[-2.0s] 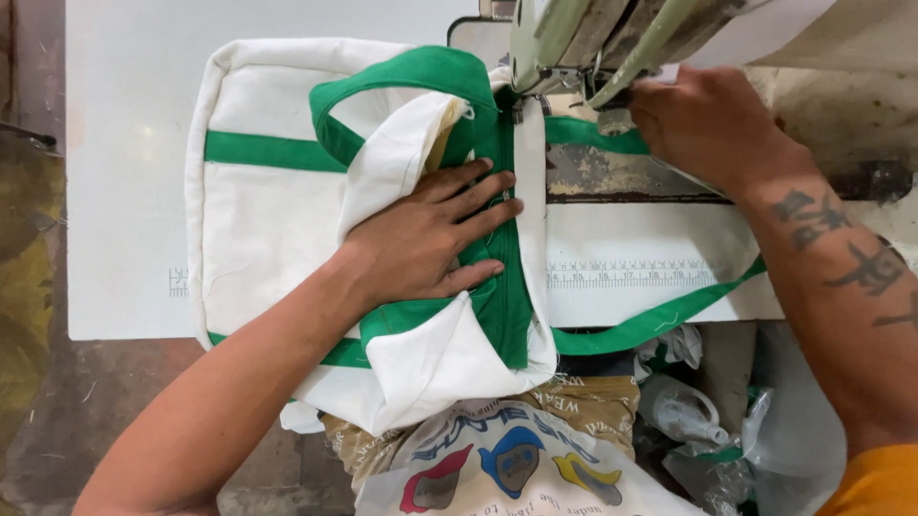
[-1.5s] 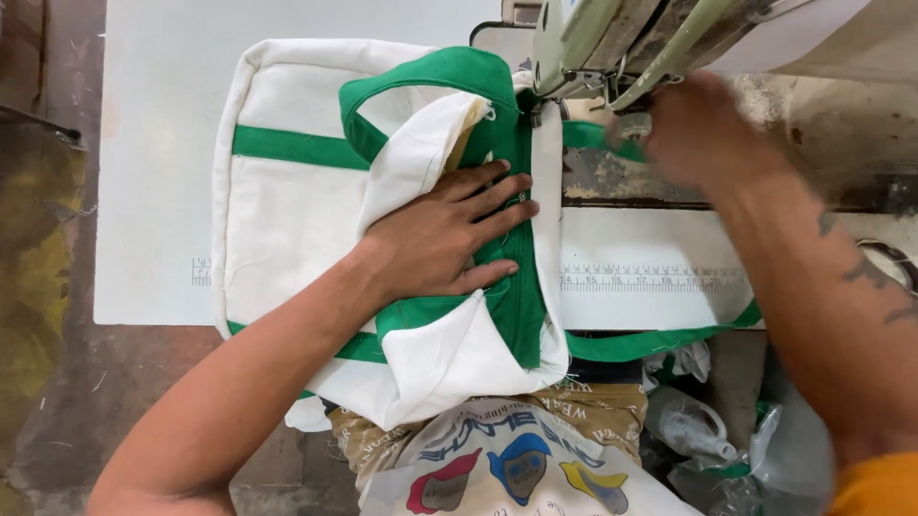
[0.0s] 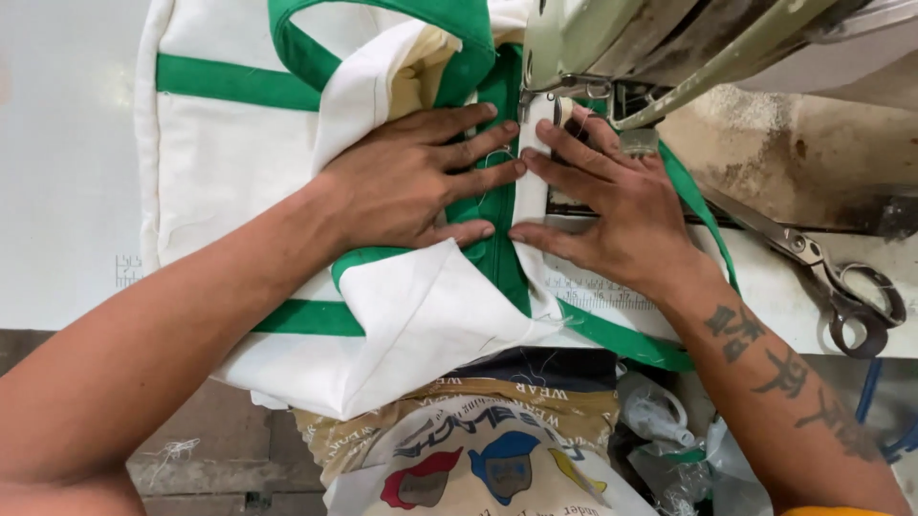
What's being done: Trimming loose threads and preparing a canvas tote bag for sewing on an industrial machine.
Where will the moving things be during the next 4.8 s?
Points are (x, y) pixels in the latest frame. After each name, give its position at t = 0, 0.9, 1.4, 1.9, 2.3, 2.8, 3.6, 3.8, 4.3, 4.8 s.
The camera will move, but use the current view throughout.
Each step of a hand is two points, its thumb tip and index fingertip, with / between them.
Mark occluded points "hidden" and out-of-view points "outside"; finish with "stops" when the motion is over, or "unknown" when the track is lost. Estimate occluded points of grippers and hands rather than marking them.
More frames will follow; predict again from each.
white canvas tote bag with green straps: (359, 193) (394, 247) (380, 209) (387, 233) (384, 245) (375, 216) (376, 218) (368, 220) (370, 227) (363, 229)
left hand: (488, 235)/(527, 164) (339, 426)/(497, 334) (527, 450)/(552, 430) (507, 351)/(505, 298) (212, 405)/(177, 217) (74, 299)/(144, 253) (487, 333)/(511, 277) (475, 340)/(508, 293) (475, 329)/(461, 321) (484, 353)/(502, 321)
right hand: (521, 232)/(525, 159) (494, 470)/(514, 439) (488, 442)/(479, 422) (479, 492)/(518, 442) (572, 367)/(566, 375) (526, 361)/(514, 366) (554, 358)/(570, 399) (538, 371)/(566, 363) (523, 364)/(564, 344) (536, 356)/(565, 351)

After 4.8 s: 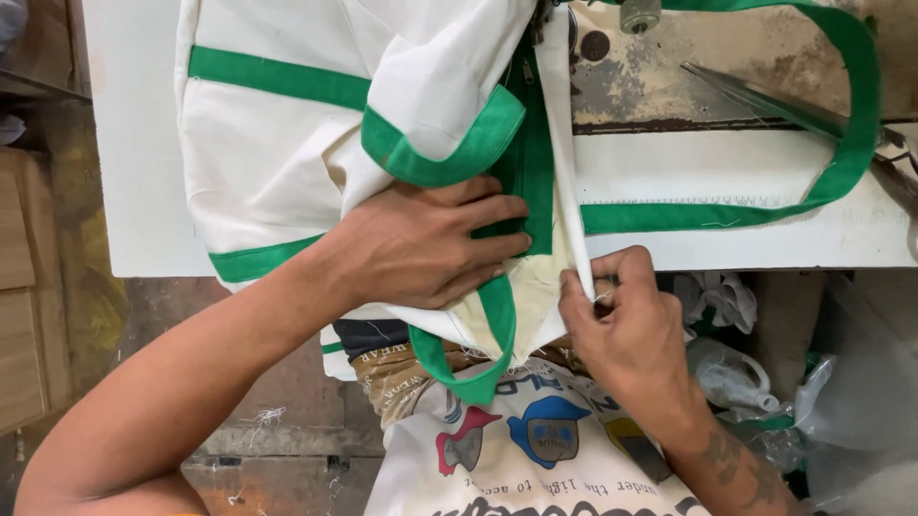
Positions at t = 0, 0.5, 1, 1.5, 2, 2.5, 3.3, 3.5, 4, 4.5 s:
white canvas tote bag with green straps: (380, 158) (369, 163) (369, 165) (365, 153) (360, 144) (357, 138) (356, 118) (366, 125) (382, 131) (370, 142)
left hand: (504, 271)/(521, 241) (490, 290)/(532, 242) (515, 244)/(540, 195) (505, 222)/(549, 167) (519, 194)/(540, 126) (511, 205)/(544, 143) (467, 278)/(469, 251) (521, 407)/(509, 388) (335, 374)/(476, 158) (232, 162)/(169, 172)
right hand: (564, 283)/(596, 278) (545, 311)/(556, 297) (541, 314)/(553, 303) (547, 204)/(545, 114) (541, 208)/(541, 117) (539, 211)/(535, 130) (542, 154)/(532, 68) (539, 150)/(549, 48) (561, 268)/(627, 208) (536, 413)/(492, 399)

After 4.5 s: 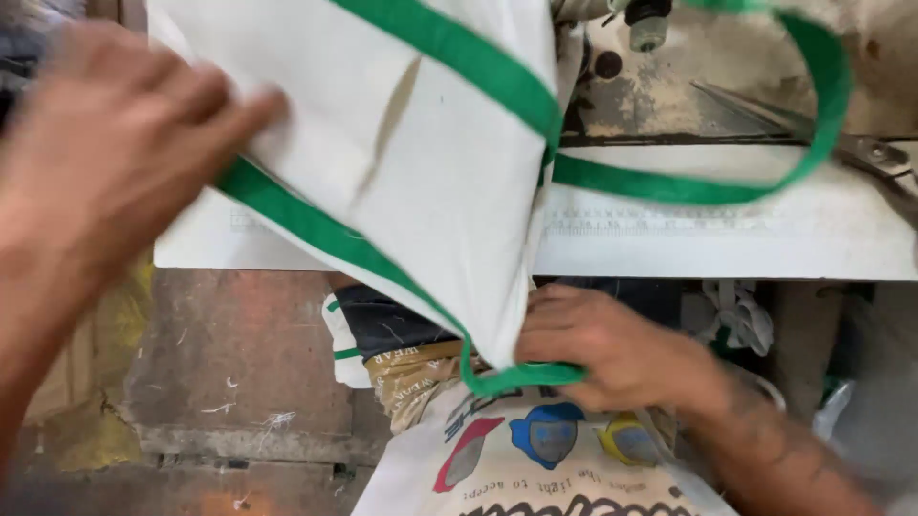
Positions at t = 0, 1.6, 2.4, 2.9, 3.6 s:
large metal tailor scissors: (853, 151) (853, 151) (738, 286) (813, 219) hidden
left hand: (277, 159)/(222, 166) (520, 235)/(535, 242) (541, 237)/(524, 258) (548, 367)/(538, 281) (515, 188)/(545, 166)
right hand: (544, 395)/(504, 383) (795, 173)/(839, 133) (715, 317)/(735, 316) (799, 237)/(803, 220) unknown

